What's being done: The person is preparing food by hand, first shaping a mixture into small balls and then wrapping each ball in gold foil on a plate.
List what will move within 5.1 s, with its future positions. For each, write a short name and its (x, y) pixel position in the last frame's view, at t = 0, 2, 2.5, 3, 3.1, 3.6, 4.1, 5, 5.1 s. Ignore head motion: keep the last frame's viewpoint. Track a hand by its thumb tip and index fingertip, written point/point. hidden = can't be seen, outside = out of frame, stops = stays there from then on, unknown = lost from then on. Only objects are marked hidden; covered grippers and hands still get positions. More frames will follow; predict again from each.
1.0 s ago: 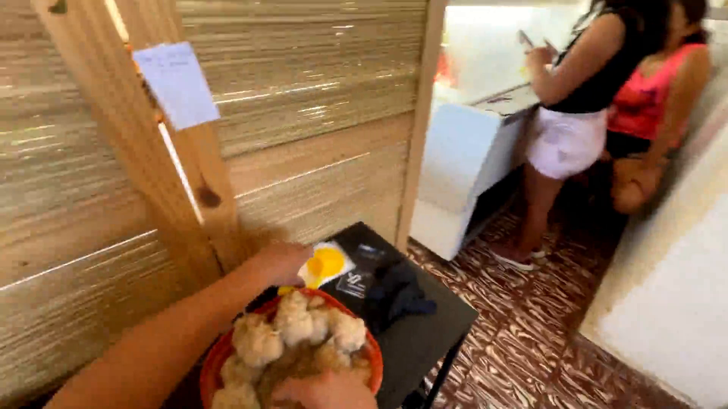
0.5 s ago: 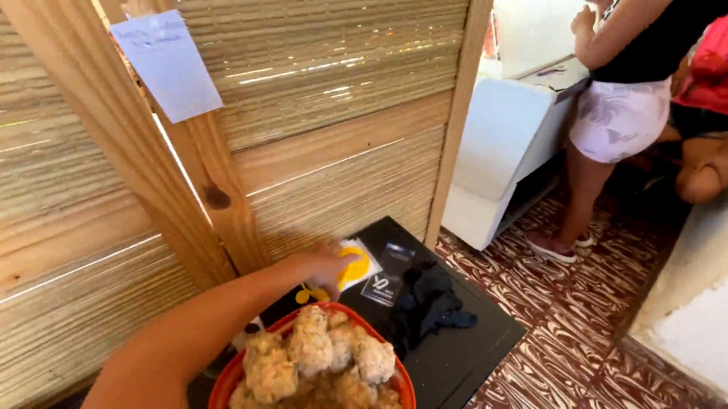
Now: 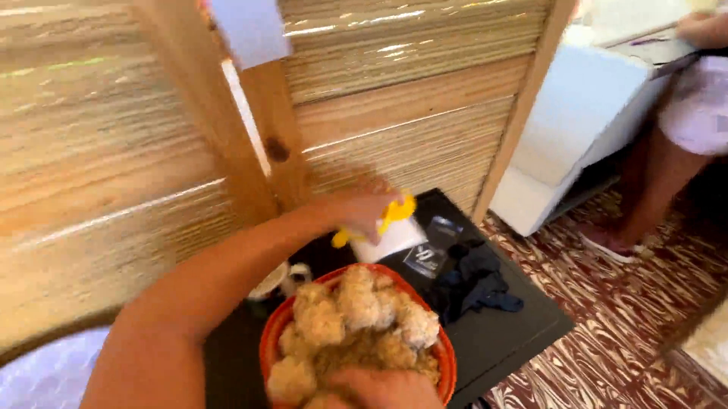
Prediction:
yellow ring mold: (364, 224) hidden hidden (198, 345) stops
yellow press disc with knob: (398, 208) hidden hidden (222, 296) stops
stack of white plastic sheets: (389, 237) (380, 233) (398, 205) (147, 396) outside outside outside outside outside
purple hexagon-patterned plate: (51, 375) (51, 375) (51, 375) (51, 375) (51, 375) outside outside outside outside
left hand: (374, 244)/(402, 200) (388, 224)/(404, 221) (376, 201)/(401, 197) outside/(170, 379) outside outside outside outside outside

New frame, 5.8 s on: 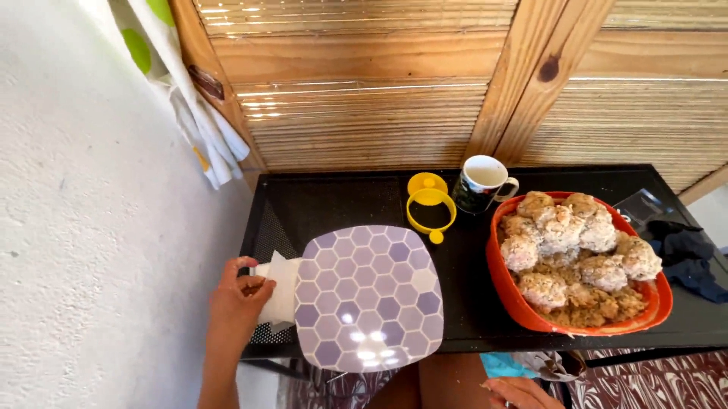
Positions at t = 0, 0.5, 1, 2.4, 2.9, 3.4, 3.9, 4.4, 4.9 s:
clear plastic square sheet: (276, 273) (314, 276) (370, 306) (346, 286) (367, 299) hidden hidden hidden hidden
left hand: (270, 283)/(258, 268) (295, 292)/(275, 278) (370, 338)/(374, 322) (335, 296)/(335, 292) (409, 364)/(404, 333) outside outside outside outside
right hand: (492, 406)/(484, 374) (500, 404)/(485, 376) (425, 352)/(417, 332) outside outside outside outside outside outside

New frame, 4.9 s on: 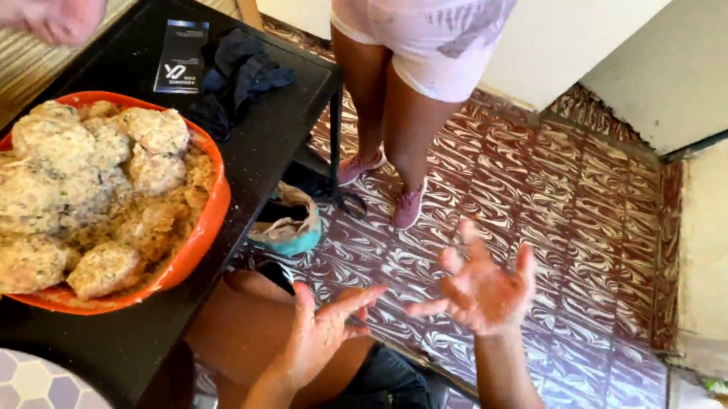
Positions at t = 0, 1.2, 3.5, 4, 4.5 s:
left hand: (295, 282)/(383, 287) (270, 280)/(368, 290) unknown
right hand: (529, 247)/(464, 224) (557, 242)/(511, 250) (371, 249)/(326, 263) outside/(194, 29) (285, 290)/(250, 282)

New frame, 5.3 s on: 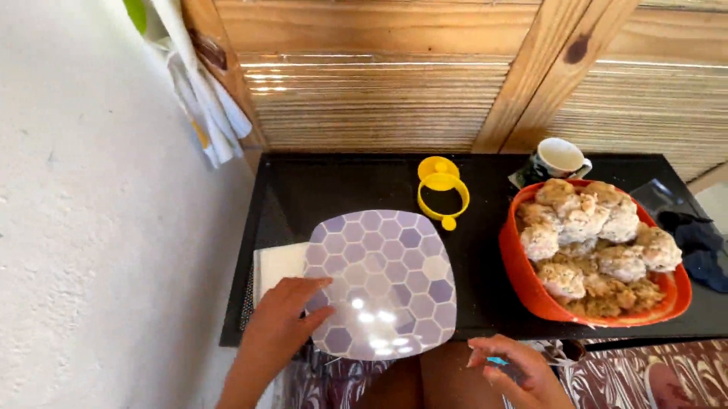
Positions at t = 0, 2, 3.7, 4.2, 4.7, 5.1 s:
clear plastic square sheet: (366, 302) hidden hidden hidden hidden (392, 295)
left hand: (331, 313)/(329, 281) (372, 286)/(369, 286) unknown
right hand: (489, 366)/(471, 344) outside unknown

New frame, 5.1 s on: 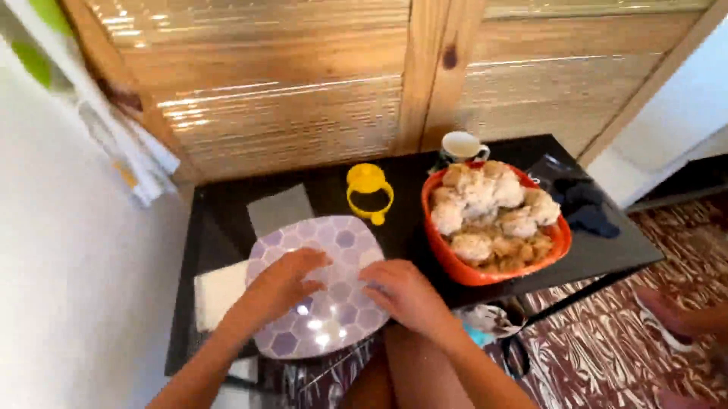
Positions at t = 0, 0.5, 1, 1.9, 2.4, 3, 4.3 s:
ball of meat mixture: (478, 190) (478, 190) (478, 190) (475, 188) (379, 208) (320, 289) (315, 282)
left hand: (322, 290)/(329, 263) (329, 337)/(320, 312) (330, 324)/(321, 294) (481, 203)/(487, 171) (391, 216)/(387, 181) (324, 304)/(323, 279) (372, 221)/(370, 216)
right hand: (366, 293)/(360, 280) (344, 315)/(338, 299) (357, 293)/(364, 284) (381, 263)/(381, 258) (397, 258)/(392, 244) (327, 294)/(318, 278) (389, 247)/(384, 233)

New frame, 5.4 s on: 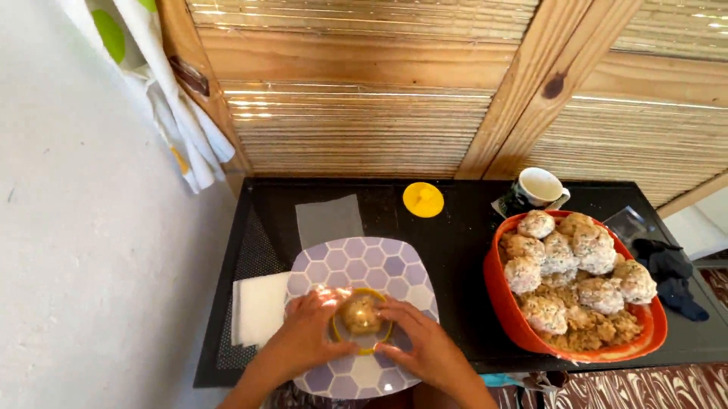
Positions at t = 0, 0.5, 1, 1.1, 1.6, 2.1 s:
yellow press disc with knob: (423, 199) (423, 199) (416, 199) (414, 201) (435, 252) (369, 304)
clear plastic square sheet: (329, 220) (329, 220) (329, 220) (330, 218) (378, 296) (356, 312)
left hand: (358, 349)/(349, 294) (371, 340)/(349, 294) (297, 226)/(283, 214) (312, 221)/(294, 209) (358, 295)/(355, 268) (341, 310)/(342, 275)
right hand: (376, 349)/(375, 315) (423, 246)/(420, 228) (417, 203)/(417, 188) (416, 204)/(415, 192) (437, 270)/(438, 248) (381, 315)/(366, 305)

